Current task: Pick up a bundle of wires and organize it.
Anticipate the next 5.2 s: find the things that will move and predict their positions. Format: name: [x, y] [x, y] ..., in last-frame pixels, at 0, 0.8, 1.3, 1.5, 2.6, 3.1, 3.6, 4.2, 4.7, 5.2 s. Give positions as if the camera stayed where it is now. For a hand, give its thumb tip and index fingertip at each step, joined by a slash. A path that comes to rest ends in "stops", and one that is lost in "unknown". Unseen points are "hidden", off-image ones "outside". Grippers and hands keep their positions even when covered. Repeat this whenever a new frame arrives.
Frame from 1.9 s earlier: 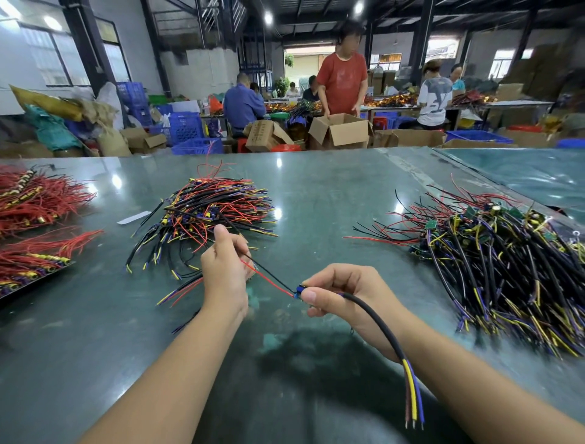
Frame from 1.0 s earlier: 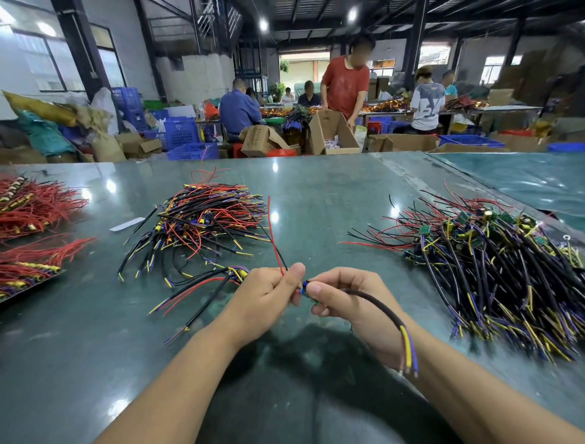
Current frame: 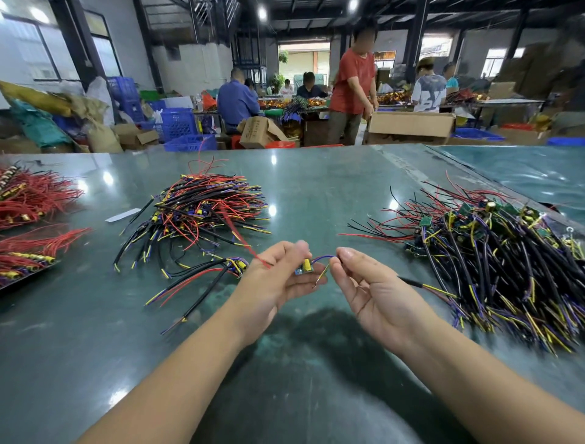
wire harness with small circuit board: [304, 266] [283, 255] [286, 254] [288, 257] [287, 261] [261, 249] [250, 246] [266, 246] [284, 254] [291, 253]
left hand: [316, 249]/[312, 259] [303, 259]/[300, 255] [306, 260]/[301, 254] [308, 262]/[303, 258] [305, 268]/[302, 259] [279, 250]/[275, 243] [268, 244]/[264, 240] [282, 247]/[280, 237] [300, 253]/[300, 248] [255, 230]/[282, 234]
right hand: [340, 253]/[337, 253] [322, 270]/[327, 267] [321, 263]/[317, 279] [322, 267]/[320, 281] [322, 271]/[318, 281] [367, 233]/[354, 239] [364, 240]/[363, 275] [389, 236]/[371, 260] [334, 269]/[332, 274] [331, 267]/[342, 286]

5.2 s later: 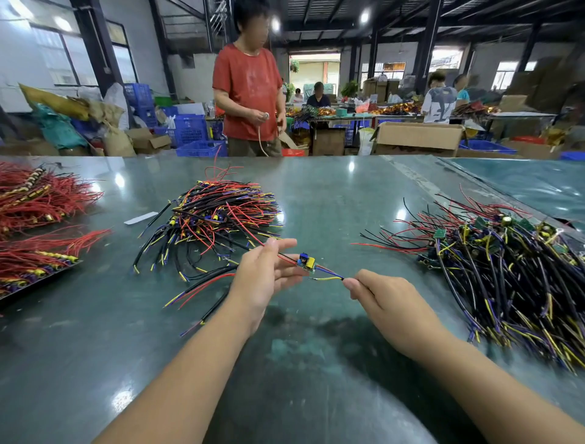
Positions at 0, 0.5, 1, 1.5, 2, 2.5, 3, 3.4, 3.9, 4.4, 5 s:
wire harness with small circuit board: [307, 262] [338, 278] [320, 278] [326, 276] [324, 278] [362, 231] hidden hidden hidden hidden hidden
wire harness with small circuit board: [224, 270] [224, 270] [224, 270] [224, 270] [224, 270] [224, 270] [224, 270] [267, 273] [353, 274] [384, 258] [357, 294]
wire harness with small circuit board: [219, 302] [219, 302] [219, 302] [219, 302] [219, 302] [219, 302] [219, 302] [259, 275] [332, 276] [364, 259] [332, 297]
left hand: [272, 238]/[299, 243] [287, 242]/[314, 248] [270, 239]/[298, 248] [274, 238]/[291, 274] [251, 236]/[275, 241] [228, 236]/[261, 231] [238, 237]/[253, 229] [261, 273]/[259, 269] [331, 285]/[334, 259] [337, 303]/[346, 300] [322, 286]/[341, 275]
right hand: [347, 277]/[356, 296] [342, 284]/[342, 289] [338, 291]/[322, 293] [343, 287]/[330, 289] [343, 286]/[331, 287] [375, 248]/[373, 233] [483, 246]/[481, 233] [365, 284]/[355, 281] [334, 281]/[330, 273] [361, 266]/[367, 258] [342, 280]/[338, 283]

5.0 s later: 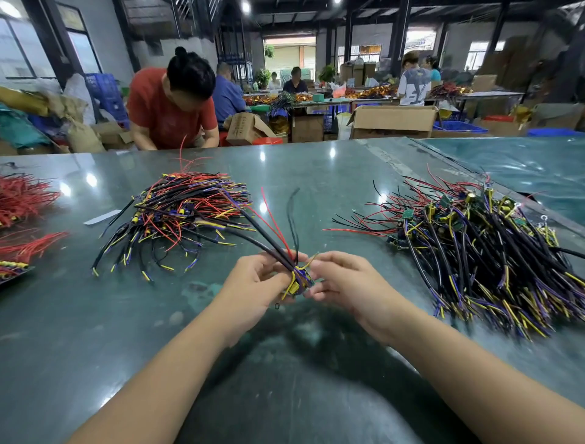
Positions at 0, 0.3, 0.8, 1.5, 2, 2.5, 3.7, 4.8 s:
wire harness with small circuit board: [298, 279] [297, 287] [298, 272] [298, 280] [296, 275] [292, 278] [298, 261] [287, 253]
wire harness with small circuit board: [296, 284] [301, 289] [304, 278] [309, 285] [309, 280] [310, 280] [314, 270] [303, 258]
left hand: [289, 274]/[307, 261] [297, 275]/[306, 260] [301, 277]/[298, 271] [306, 286]/[298, 280] [303, 282]/[301, 275] [301, 282]/[305, 275] [300, 269]/[306, 262] [296, 259]/[286, 254]
right hand: [308, 266]/[304, 269] [301, 280]/[299, 275] [301, 273]/[305, 271] [305, 279]/[299, 280] [310, 271]/[303, 278] [313, 272]/[299, 276] [316, 261]/[302, 265] [317, 251]/[316, 242]

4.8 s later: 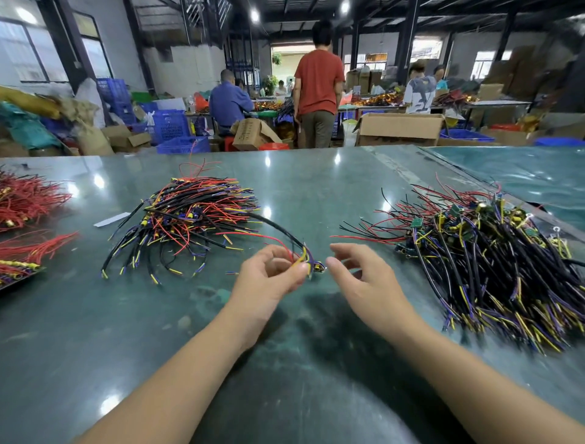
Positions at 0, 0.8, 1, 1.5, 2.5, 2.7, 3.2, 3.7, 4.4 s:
wire harness with small circuit board: [303, 262] [311, 269] [312, 268] [311, 264] [307, 271] [321, 270] [339, 273] [335, 251] [314, 268]
left hand: [305, 266]/[296, 261] [317, 278]/[306, 273] [315, 280]/[308, 262] [293, 257]/[303, 255] [252, 240]/[261, 236] [261, 249]/[264, 249] [254, 265]/[253, 261] [240, 218]/[277, 231] [300, 268]/[311, 264]
right hand: [327, 259]/[325, 250] [321, 262]/[312, 272] [316, 272]/[317, 259] [326, 263]/[314, 259] [310, 276]/[313, 276] [323, 275]/[328, 274] [342, 275]/[346, 274] [335, 257]/[337, 256] [319, 273]/[323, 272]

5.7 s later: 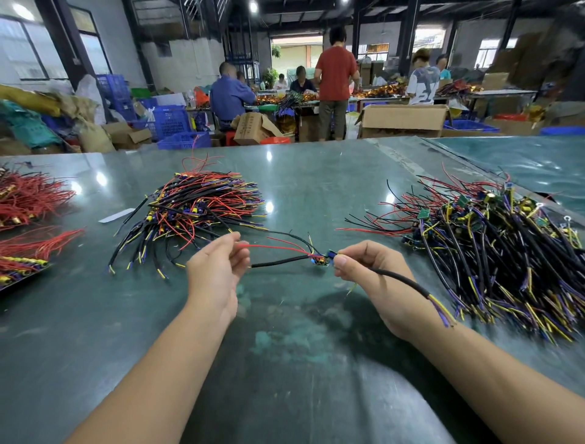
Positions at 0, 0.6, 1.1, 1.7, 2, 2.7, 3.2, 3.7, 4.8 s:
wire harness with small circuit board: [332, 256] [304, 260] [298, 258] [293, 271] [288, 264] [265, 250] [273, 253] [277, 255] [463, 213]
left hand: [234, 236]/[242, 232] [304, 255]/[310, 250] [299, 248]/[302, 245] [320, 279]/[307, 270] [311, 270]/[305, 262] [277, 251]/[272, 244] [282, 254]/[279, 247] [292, 254]/[290, 247] [289, 245]/[292, 236]
right hand: [333, 260]/[335, 260] [329, 257]/[330, 246] [340, 260]/[350, 254] [330, 269]/[347, 262] [327, 269]/[336, 263] [371, 237]/[363, 274] [382, 225]/[363, 270] [322, 266]/[313, 231] [439, 239]/[435, 211]

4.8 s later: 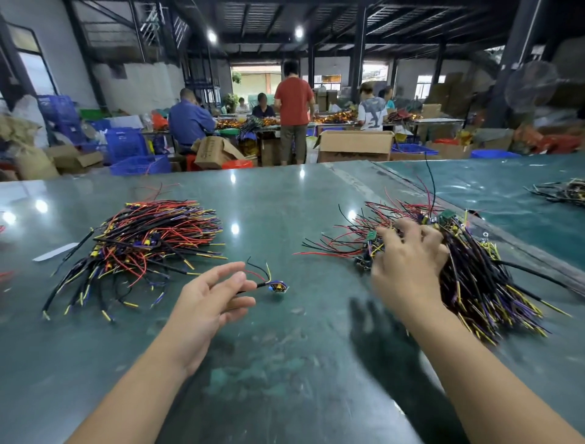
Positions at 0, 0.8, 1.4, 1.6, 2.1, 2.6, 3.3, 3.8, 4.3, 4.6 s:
wire harness with small circuit board: [278, 287] [296, 291] [272, 293] [269, 296] [269, 294] [254, 273] [290, 259] [302, 261] [274, 287] [277, 286]
left hand: [243, 276]/[247, 266] [276, 307]/[286, 304] [275, 301]/[277, 284] [279, 302]/[281, 289] [264, 287]/[277, 290] [237, 267]/[241, 262] [190, 266]/[196, 247] [207, 253]/[221, 256] [270, 295]/[268, 313] [260, 298]/[267, 311]
right hand: [384, 259]/[380, 234] [293, 294]/[287, 284] [277, 295]/[277, 291] [277, 301]/[274, 295] [275, 294]/[277, 294] [298, 265]/[290, 269] [330, 255]/[324, 254] [338, 251]/[334, 251] [303, 264]/[299, 267] [309, 262]/[303, 264]

